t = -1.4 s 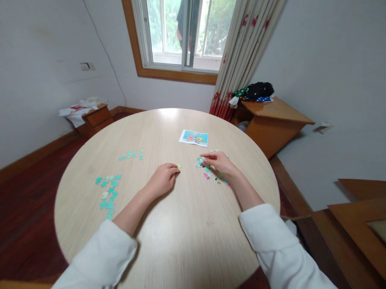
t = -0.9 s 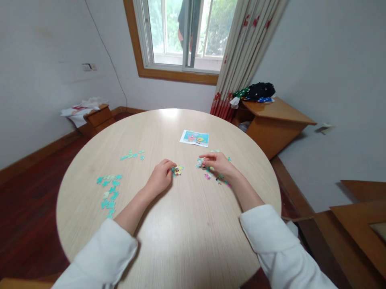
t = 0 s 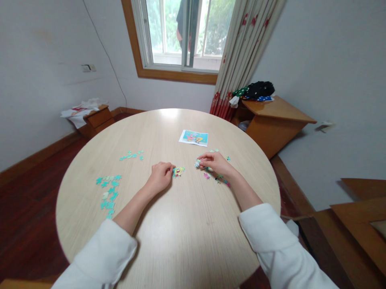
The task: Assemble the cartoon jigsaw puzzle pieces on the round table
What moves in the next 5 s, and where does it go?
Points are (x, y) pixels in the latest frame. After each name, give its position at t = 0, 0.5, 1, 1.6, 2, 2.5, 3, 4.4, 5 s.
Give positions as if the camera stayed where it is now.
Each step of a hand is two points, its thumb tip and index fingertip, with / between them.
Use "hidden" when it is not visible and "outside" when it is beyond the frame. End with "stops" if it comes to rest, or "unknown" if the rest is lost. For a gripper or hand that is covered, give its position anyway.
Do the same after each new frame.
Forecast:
joined yellow cartoon puzzle section: (179, 171) (178, 172) (179, 173) (182, 176) (184, 179) stops
left hand: (169, 171)/(172, 176) (169, 170)/(173, 175) (171, 170)/(173, 176) (172, 172)/(175, 178) (174, 173)/(175, 180) stops

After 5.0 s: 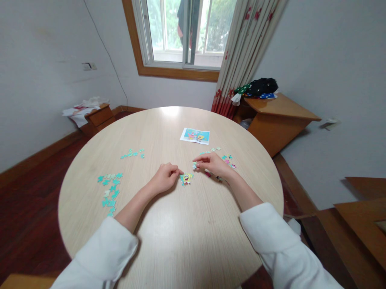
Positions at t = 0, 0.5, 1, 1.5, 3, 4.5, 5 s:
pale turquoise puzzle piece: (194, 166) (194, 167) (194, 167) (191, 168) (184, 171) (192, 164) (193, 163)
left hand: (176, 173)/(177, 180) (171, 169)/(175, 174) (173, 169)/(176, 170) (176, 168)/(177, 171) (184, 170)/(182, 171) (181, 168)/(180, 168) (180, 168)/(179, 169)
right hand: (194, 167)/(193, 163) (194, 167)/(193, 163) (194, 167)/(193, 164) (192, 168)/(191, 165) (183, 171)/(185, 171) (191, 161)/(191, 165) (194, 161)/(196, 165)

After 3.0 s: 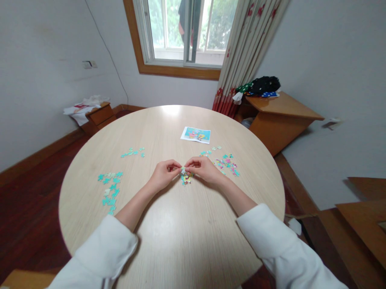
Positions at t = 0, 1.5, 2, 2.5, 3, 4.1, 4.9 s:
pale turquoise puzzle piece: (183, 170) (191, 164) (193, 162) (191, 162) stops
left hand: (183, 169)/(182, 170) (180, 167)/(180, 167) (179, 167)/(178, 168) (179, 167)/(179, 168) (180, 167)/(179, 168) (177, 164)/(175, 167) (177, 163)/(174, 167)
right hand: (183, 170)/(185, 170) (191, 160)/(190, 164) (194, 160)/(196, 164) (190, 161)/(194, 164) (190, 162)/(194, 165) (221, 163)/(222, 162) (221, 164)/(222, 162)

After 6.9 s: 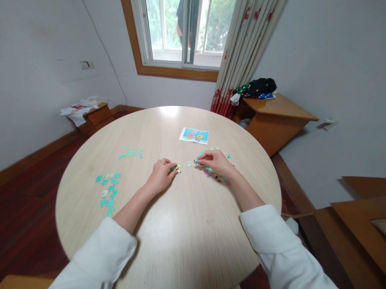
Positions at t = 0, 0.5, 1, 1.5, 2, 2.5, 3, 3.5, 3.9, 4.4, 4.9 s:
blue multicolored puzzle piece: (196, 161) (195, 163) (195, 163) (195, 163) (194, 165) (194, 165) (194, 165) (194, 165) (188, 164) (181, 169) (163, 176)
left hand: (176, 170)/(178, 167) (178, 172)/(177, 168) (178, 173)/(177, 167) (171, 170)/(173, 170) (172, 170)/(173, 171) (172, 169)/(174, 170) (171, 168)/(173, 170) (169, 168)/(173, 169) (181, 171)/(180, 163) (178, 169)/(180, 166) (167, 176)/(164, 174)
right hand: (196, 163)/(198, 162) (195, 164)/(198, 164) (195, 165)/(198, 164) (195, 165)/(198, 164) (194, 166)/(196, 165) (194, 167)/(196, 167) (194, 167)/(196, 167) (196, 165)/(193, 161) (190, 165)/(188, 161) (185, 167)/(181, 163) (186, 167)/(182, 165)

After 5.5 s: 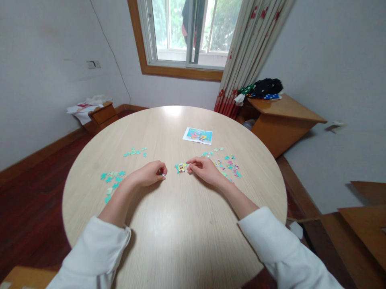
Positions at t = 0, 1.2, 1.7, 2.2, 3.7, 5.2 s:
blue multicolored puzzle piece: (163, 175) (172, 170) stops
left hand: (164, 178)/(164, 177) (173, 169)/(171, 171) (174, 170)/(173, 172) (174, 170)/(174, 172) (174, 168)/(174, 172) (169, 167)/(173, 169)
right hand: (190, 167)/(186, 165) (189, 168)/(184, 166) (189, 168)/(184, 167) (189, 170)/(183, 167) (186, 175)/(179, 171) (217, 154)/(211, 154)

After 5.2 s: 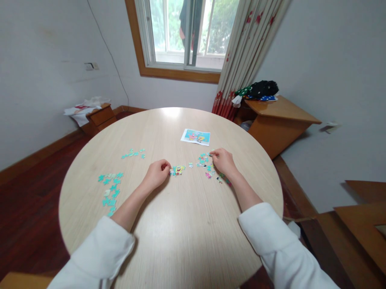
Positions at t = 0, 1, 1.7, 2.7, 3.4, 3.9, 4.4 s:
right hand: (215, 155)/(209, 155) (209, 157)/(209, 153) (213, 157)/(209, 154) (210, 155)/(206, 156) (209, 157)/(203, 154) (208, 158)/(204, 157) (203, 160)/(201, 159)

